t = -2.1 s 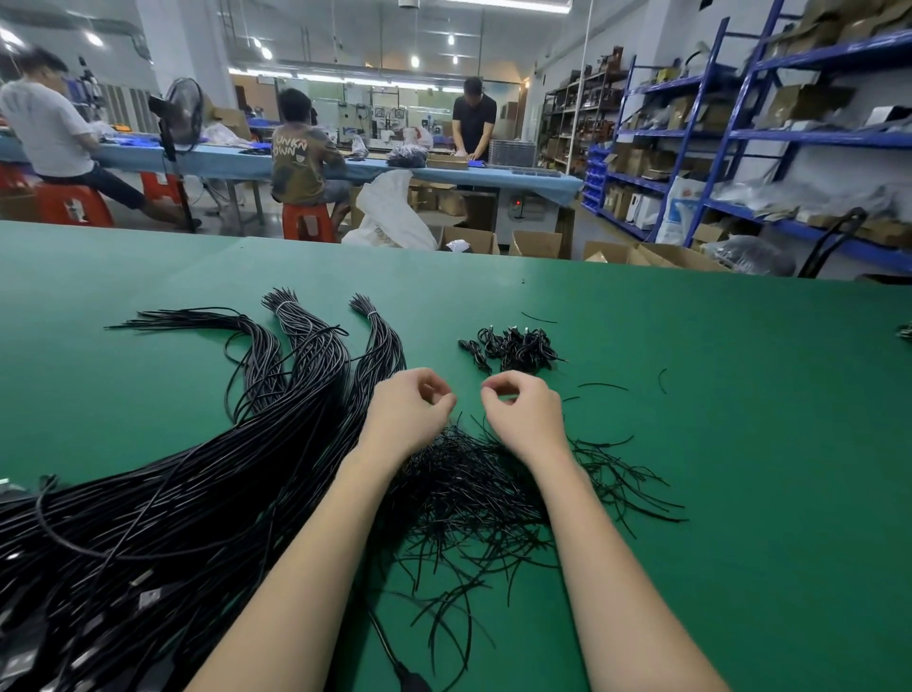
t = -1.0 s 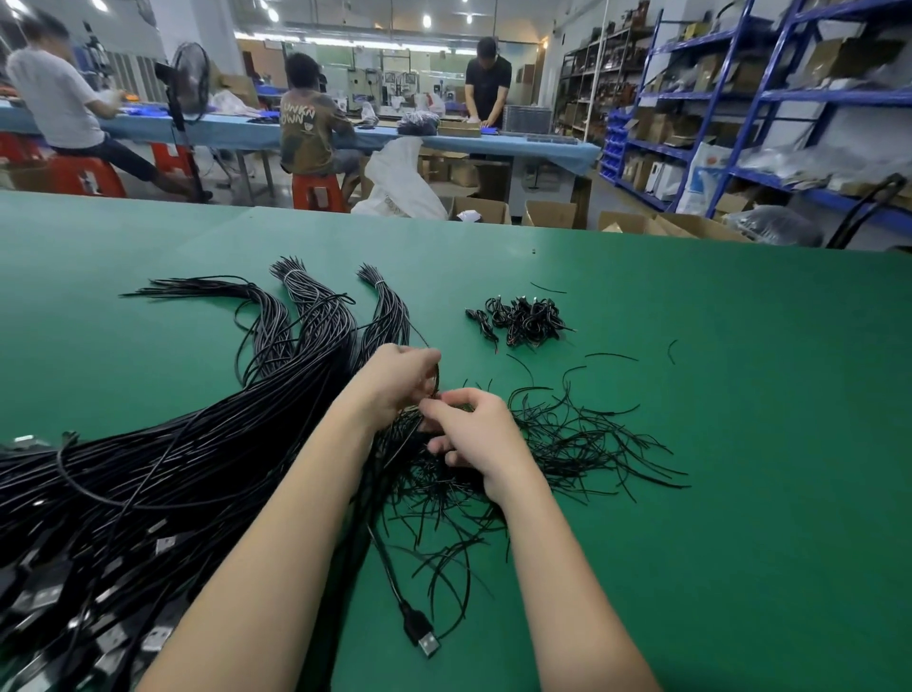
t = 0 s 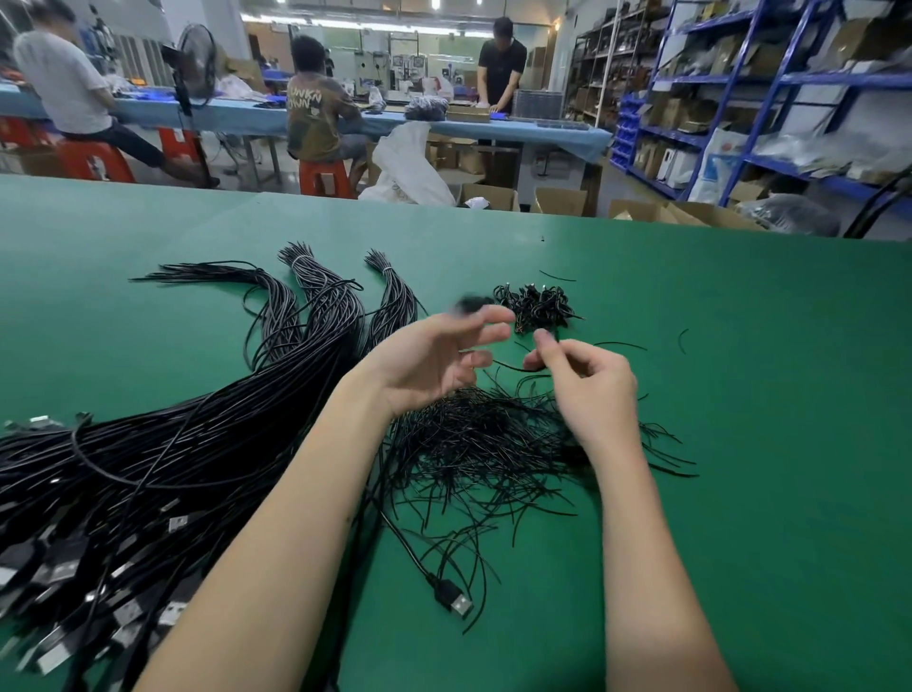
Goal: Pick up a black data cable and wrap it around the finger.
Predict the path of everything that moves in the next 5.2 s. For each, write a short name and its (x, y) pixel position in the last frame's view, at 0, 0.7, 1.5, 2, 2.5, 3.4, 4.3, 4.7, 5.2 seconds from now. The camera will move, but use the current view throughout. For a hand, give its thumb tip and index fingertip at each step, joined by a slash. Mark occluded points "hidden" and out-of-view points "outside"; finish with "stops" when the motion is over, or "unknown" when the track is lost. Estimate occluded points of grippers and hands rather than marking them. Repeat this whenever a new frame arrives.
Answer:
black USB data cable: (513, 367) (485, 332) (474, 360) (458, 334) (459, 337) (457, 321) (465, 350) (467, 348) (476, 355)
left hand: (495, 325)/(517, 321) (472, 269)/(539, 279) (505, 297)/(552, 344) (451, 268)/(479, 247) (461, 270)/(503, 252) (446, 267)/(492, 256) (507, 327)/(521, 350) (506, 319)/(524, 339) (518, 340)/(519, 352)
right hand: (535, 331)/(524, 354) (496, 355)/(493, 389) (496, 301)/(524, 321) (470, 339)/(458, 354) (482, 377)/(516, 405) (478, 338)/(471, 364) (507, 327)/(500, 328) (521, 304)/(519, 294) (513, 354)/(508, 343)

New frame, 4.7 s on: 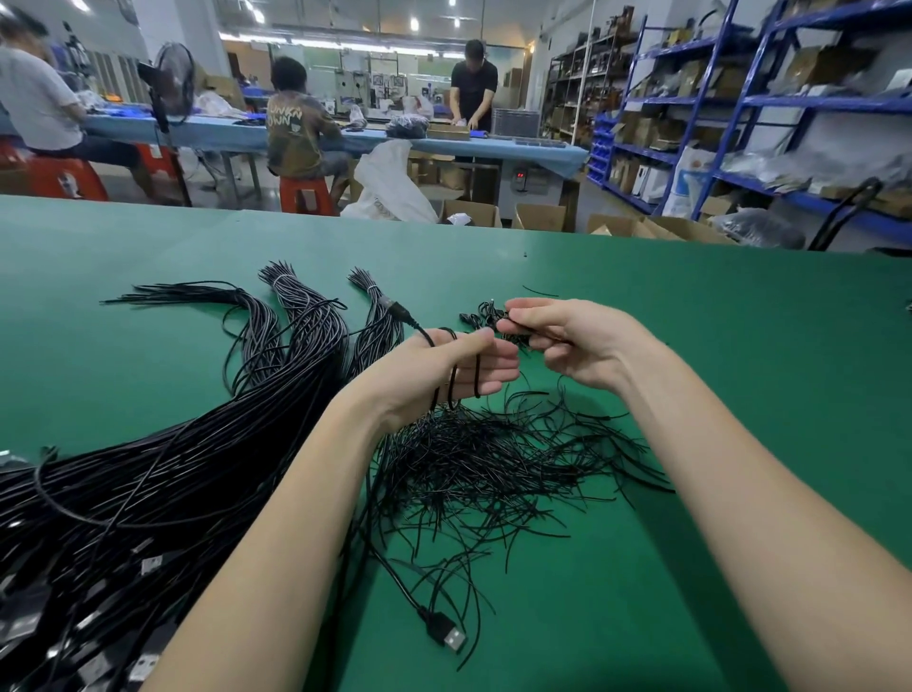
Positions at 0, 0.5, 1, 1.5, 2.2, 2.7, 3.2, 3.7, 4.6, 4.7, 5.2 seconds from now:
black USB data cable: (455, 368) (464, 374) (482, 383) (507, 375) (483, 350) (487, 359) (488, 368) (490, 370) (510, 364) (513, 369) (509, 381)
left hand: (493, 338)/(512, 358) (506, 359)/(507, 371) (529, 383)/(538, 395) (515, 359)/(515, 376) (480, 335)/(481, 346) (478, 340)/(476, 352) (486, 340)/(497, 353) (500, 351)/(519, 363) (519, 371)/(550, 396) (521, 382)/(556, 387) (509, 370)/(516, 389)
right hand: (508, 323)/(506, 313) (501, 373)/(496, 363) (442, 318)/(452, 330) (474, 301)/(491, 317) (455, 398)/(453, 393) (479, 409)/(490, 423) (506, 359)/(508, 356) (498, 375)/(500, 365) (494, 345)/(500, 361) (495, 350)/(502, 370) (513, 358)/(515, 367)

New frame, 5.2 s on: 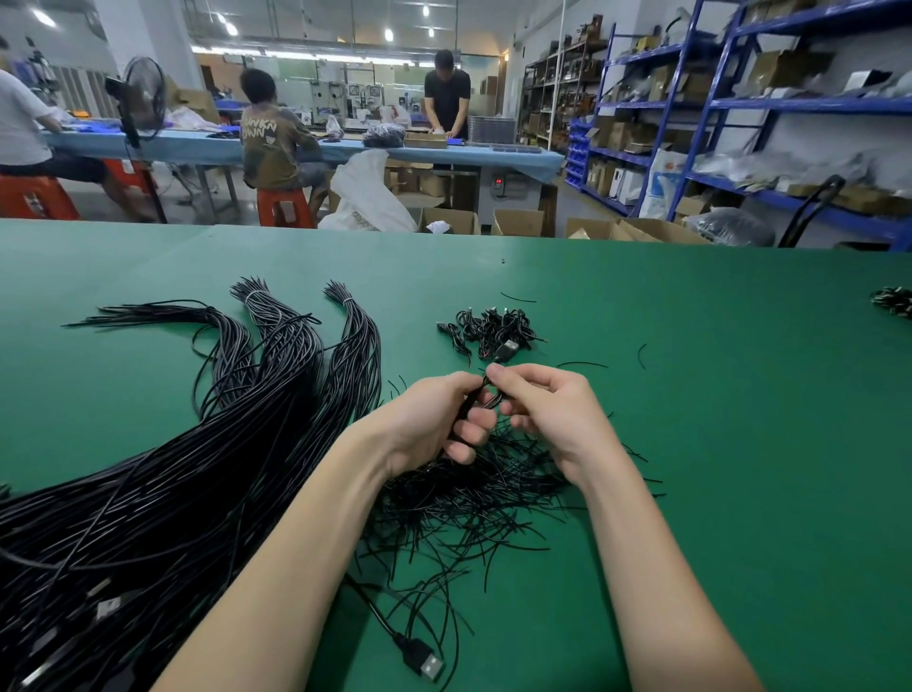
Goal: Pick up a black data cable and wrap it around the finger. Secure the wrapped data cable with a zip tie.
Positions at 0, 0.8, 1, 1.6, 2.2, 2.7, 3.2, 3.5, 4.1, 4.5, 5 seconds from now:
black USB data cable: (483, 392) (491, 388) (491, 397) (484, 396) (484, 402) (460, 384) (463, 376) (473, 380) (474, 381) (464, 375) (460, 373)
thin black twist tie: hidden hidden hidden hidden hidden (486, 453) (511, 371) (484, 374) (483, 377) (471, 385) (465, 370)
left hand: (483, 381)/(490, 400) (495, 379)/(506, 402) (499, 386)/(507, 412) (498, 392)/(501, 418) (488, 389)/(507, 398) (468, 373)/(467, 374) (470, 366)/(472, 368) (482, 373)/(489, 368) (482, 369)/(482, 368) (470, 360)/(470, 358) (463, 359)/(467, 357)
right hand: (486, 369)/(489, 377) (501, 362)/(503, 365) (497, 370)/(499, 382) (480, 379)/(474, 381) (496, 366)/(499, 376) (481, 451)/(486, 454) (512, 385)/(511, 373) (487, 379)/(488, 368) (481, 377)/(499, 373) (442, 407)/(446, 425) (464, 372)/(462, 404)

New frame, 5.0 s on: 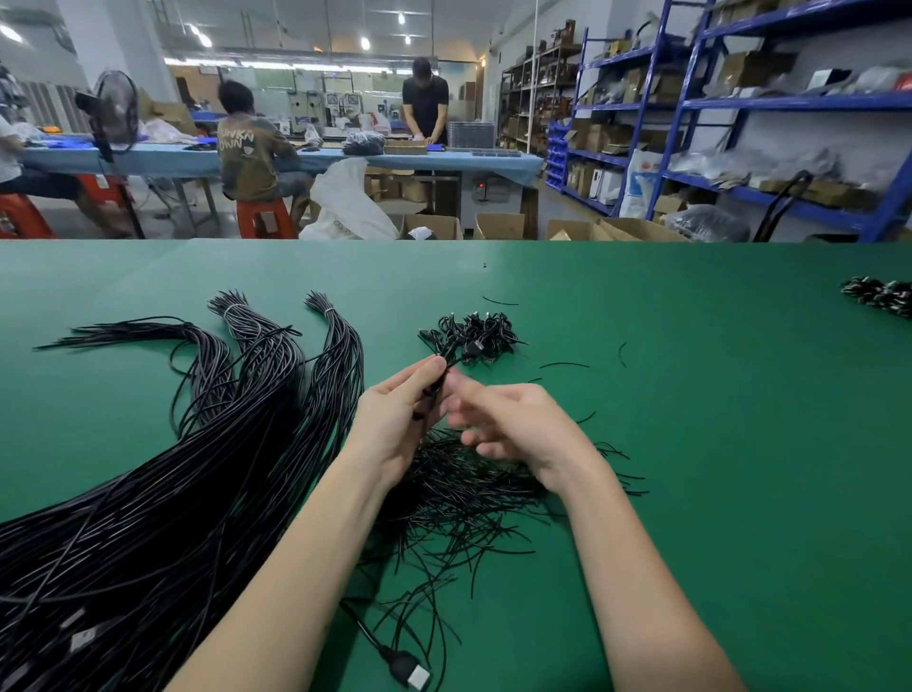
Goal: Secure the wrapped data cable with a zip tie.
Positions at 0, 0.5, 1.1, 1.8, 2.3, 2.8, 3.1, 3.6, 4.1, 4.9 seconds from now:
black USB data cable: (440, 381) (450, 375) (441, 378) (469, 393) (470, 413) (467, 397) (472, 393) (479, 403) (479, 406) (469, 387)
thin black twist tie: (445, 378) (451, 378) (446, 377) (471, 396) (472, 405) (479, 389) (485, 387) (497, 398) (497, 405) (472, 392)
left hand: (443, 367)/(446, 364) (448, 365)/(455, 357) (446, 353)/(456, 354) (469, 379)/(480, 384) (476, 405)/(480, 409) (471, 402)/(471, 389) (474, 398)/(481, 389) (484, 403)/(494, 398) (489, 414)/(497, 409) (467, 397)/(470, 393)
right hand: (443, 380)/(443, 412) (449, 381)/(460, 379) (447, 378)/(454, 379) (475, 404)/(474, 405) (478, 425)/(472, 421) (481, 390)/(480, 398) (489, 401)/(487, 401) (492, 409)/(494, 403) (495, 407)/(493, 406) (475, 389)/(476, 390)

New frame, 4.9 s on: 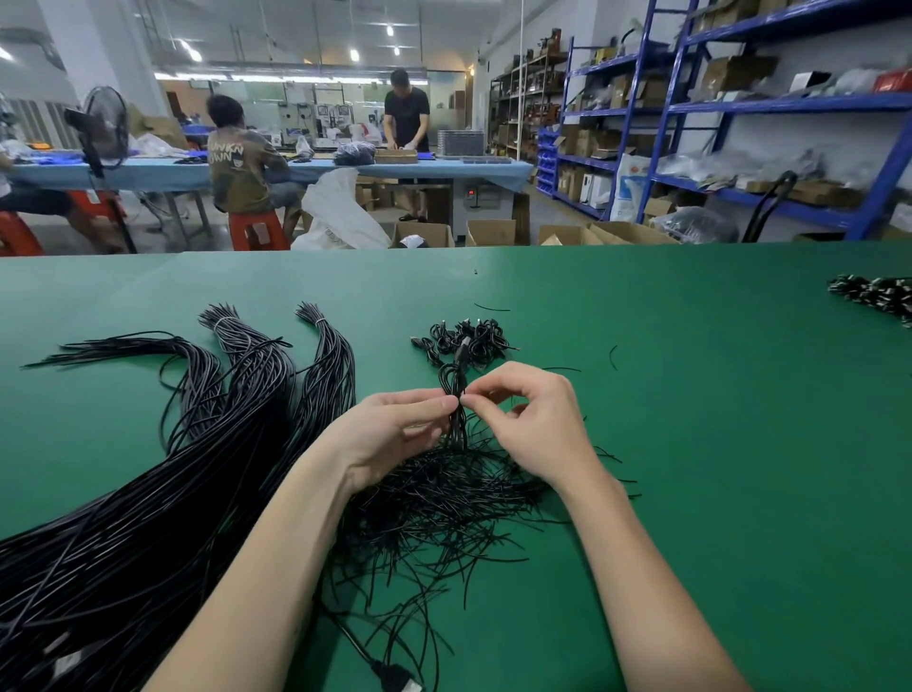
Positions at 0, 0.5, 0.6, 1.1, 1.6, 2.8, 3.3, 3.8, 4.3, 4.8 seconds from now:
black USB data cable: (457, 395) (469, 390) (463, 387) (455, 387) (465, 384) (454, 396) (446, 396) (447, 395) (438, 385) (449, 392)
left hand: (455, 405)/(459, 401) (469, 397)/(474, 379) (466, 397)/(464, 379) (455, 388)/(460, 379) (466, 395)/(465, 371) (459, 412)/(459, 388) (450, 397)/(462, 400) (450, 402)/(460, 399) (445, 389)/(448, 383) (452, 397)/(454, 388)
right hand: (464, 396)/(464, 398) (476, 408)/(473, 405) (462, 401)/(458, 404) (469, 386)/(470, 379) (469, 395)/(466, 392) (458, 404)/(458, 414) (459, 401)/(457, 396) (452, 401)/(455, 408) (461, 394)/(462, 389) (459, 403)/(458, 411)

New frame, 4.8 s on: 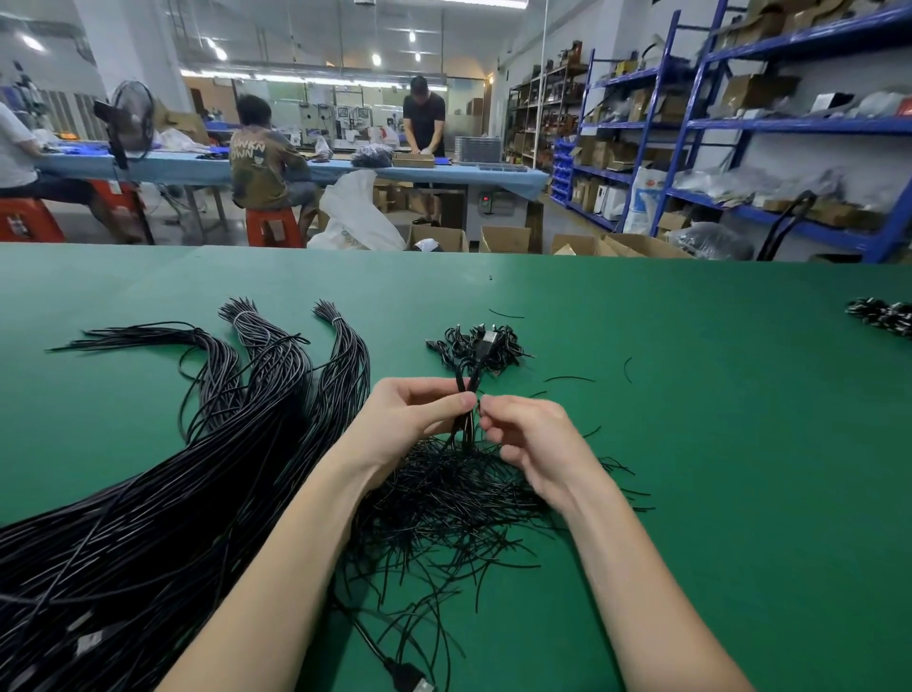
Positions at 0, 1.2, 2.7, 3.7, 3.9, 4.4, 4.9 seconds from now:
black USB data cable: (467, 395) (469, 401) (466, 397) (456, 348) (463, 348) (452, 351) (452, 351)
left hand: (472, 401)/(473, 391) (475, 401)/(481, 402) (471, 400)/(463, 394) (459, 351)/(449, 337) (464, 347)/(454, 324) (459, 362)/(471, 357) (489, 418)/(491, 420)
right hand: (477, 406)/(476, 414) (480, 407)/(477, 397) (476, 401)/(478, 410) (499, 418)/(490, 416) (502, 419)/(493, 420) (503, 420)/(491, 423) (501, 427)/(492, 432)

